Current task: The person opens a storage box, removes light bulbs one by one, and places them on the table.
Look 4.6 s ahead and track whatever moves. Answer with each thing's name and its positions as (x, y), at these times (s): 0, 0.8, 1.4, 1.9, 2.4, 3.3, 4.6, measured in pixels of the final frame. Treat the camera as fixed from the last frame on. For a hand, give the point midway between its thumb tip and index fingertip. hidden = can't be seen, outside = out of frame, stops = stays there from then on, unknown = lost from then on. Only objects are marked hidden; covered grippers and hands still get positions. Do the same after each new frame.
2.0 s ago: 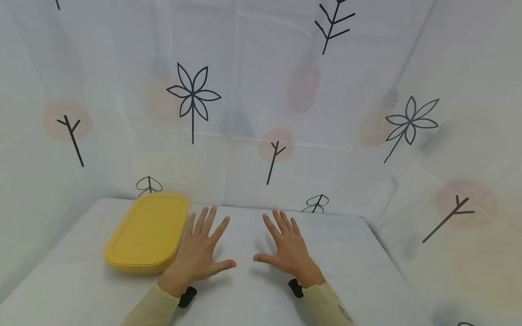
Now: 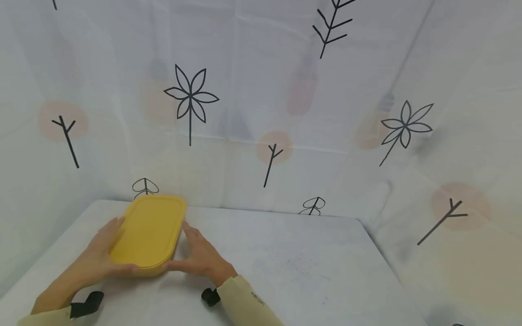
yellow storage box: (147, 272) (142, 273) (147, 272) (161, 271) (181, 270) (216, 265) (242, 266)
yellow box lid: (148, 232) (146, 233) (150, 232) (164, 230) (181, 230) (216, 228) (239, 228)
left hand: (138, 241) (128, 246) (134, 246) (149, 245) (168, 246) (204, 243) (229, 243)

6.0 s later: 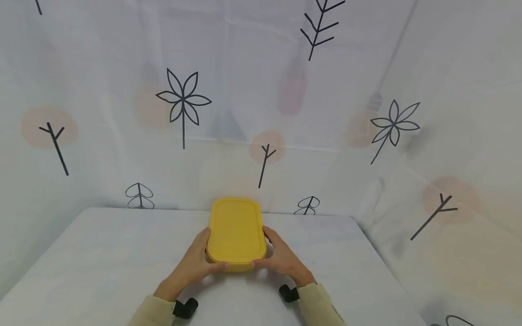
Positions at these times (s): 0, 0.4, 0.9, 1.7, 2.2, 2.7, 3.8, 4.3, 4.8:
yellow storage box: (238, 267) (236, 234) stops
yellow box lid: (237, 230) (237, 230) (236, 227) (214, 224) (195, 223) (177, 223) (153, 227) (154, 234) (154, 238)
left hand: (227, 245) (226, 244) (225, 242) (201, 241) (179, 241) (160, 240) (133, 243) (135, 251) (136, 254)
right hand: (262, 244) (263, 243) (263, 240) (239, 236) (220, 235) (201, 235) (179, 240) (176, 244) (176, 251)

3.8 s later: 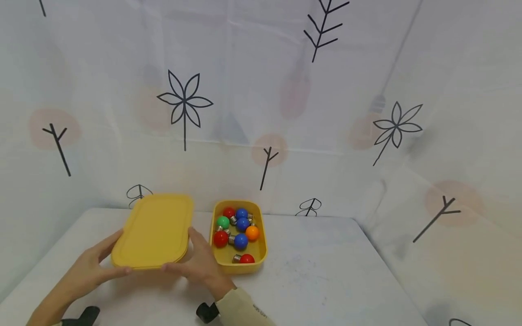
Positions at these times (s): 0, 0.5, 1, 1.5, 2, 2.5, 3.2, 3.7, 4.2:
yellow box lid: (154, 231) (155, 239) (155, 243) (156, 244) (156, 249) stops
left hand: (134, 248) (135, 256) (137, 259) (137, 262) (137, 263) (139, 261) (159, 256) (195, 260) (219, 254)
right hand: (180, 244) (177, 249) (178, 255) (179, 256) (180, 261) (183, 257) (195, 247) (227, 242) (246, 233)

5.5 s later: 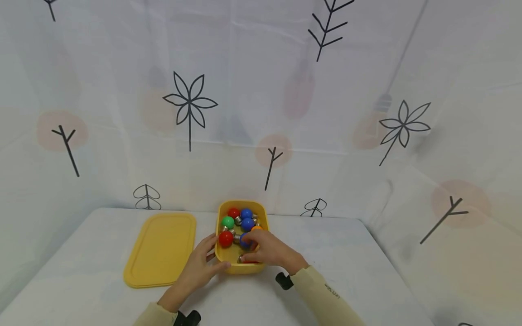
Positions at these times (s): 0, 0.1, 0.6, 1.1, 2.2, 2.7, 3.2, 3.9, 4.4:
red light bulb: (247, 261) (247, 261) (247, 261) (247, 258) (243, 254) (243, 254) (246, 246) (277, 220) (280, 226)
right hand: (247, 252) (247, 253) (246, 256) (247, 250) (243, 253) (244, 256) (247, 246) (280, 221) (284, 225)

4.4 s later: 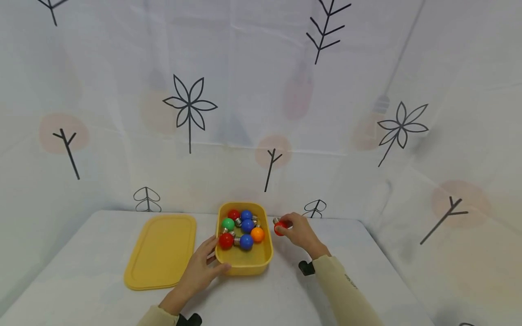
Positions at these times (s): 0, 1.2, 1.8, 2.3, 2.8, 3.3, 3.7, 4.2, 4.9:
right hand: (284, 226) (281, 232) (283, 229) (281, 222) (268, 225) (253, 235) (247, 241) (246, 247) (246, 248)

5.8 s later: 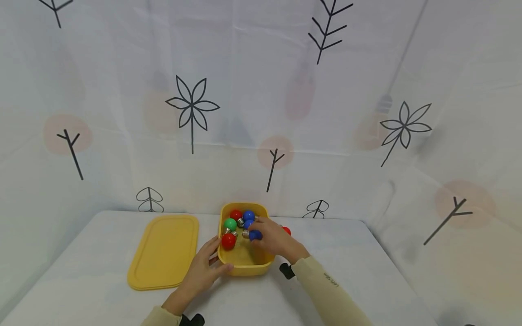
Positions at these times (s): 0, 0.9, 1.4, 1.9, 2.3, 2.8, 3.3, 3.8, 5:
blue light bulb: (254, 235) (279, 223) (295, 225) (300, 231) (299, 234) stops
right hand: (256, 240) (283, 227) (299, 228) (304, 234) (303, 237) (302, 238) (301, 235) (288, 231) (259, 236)

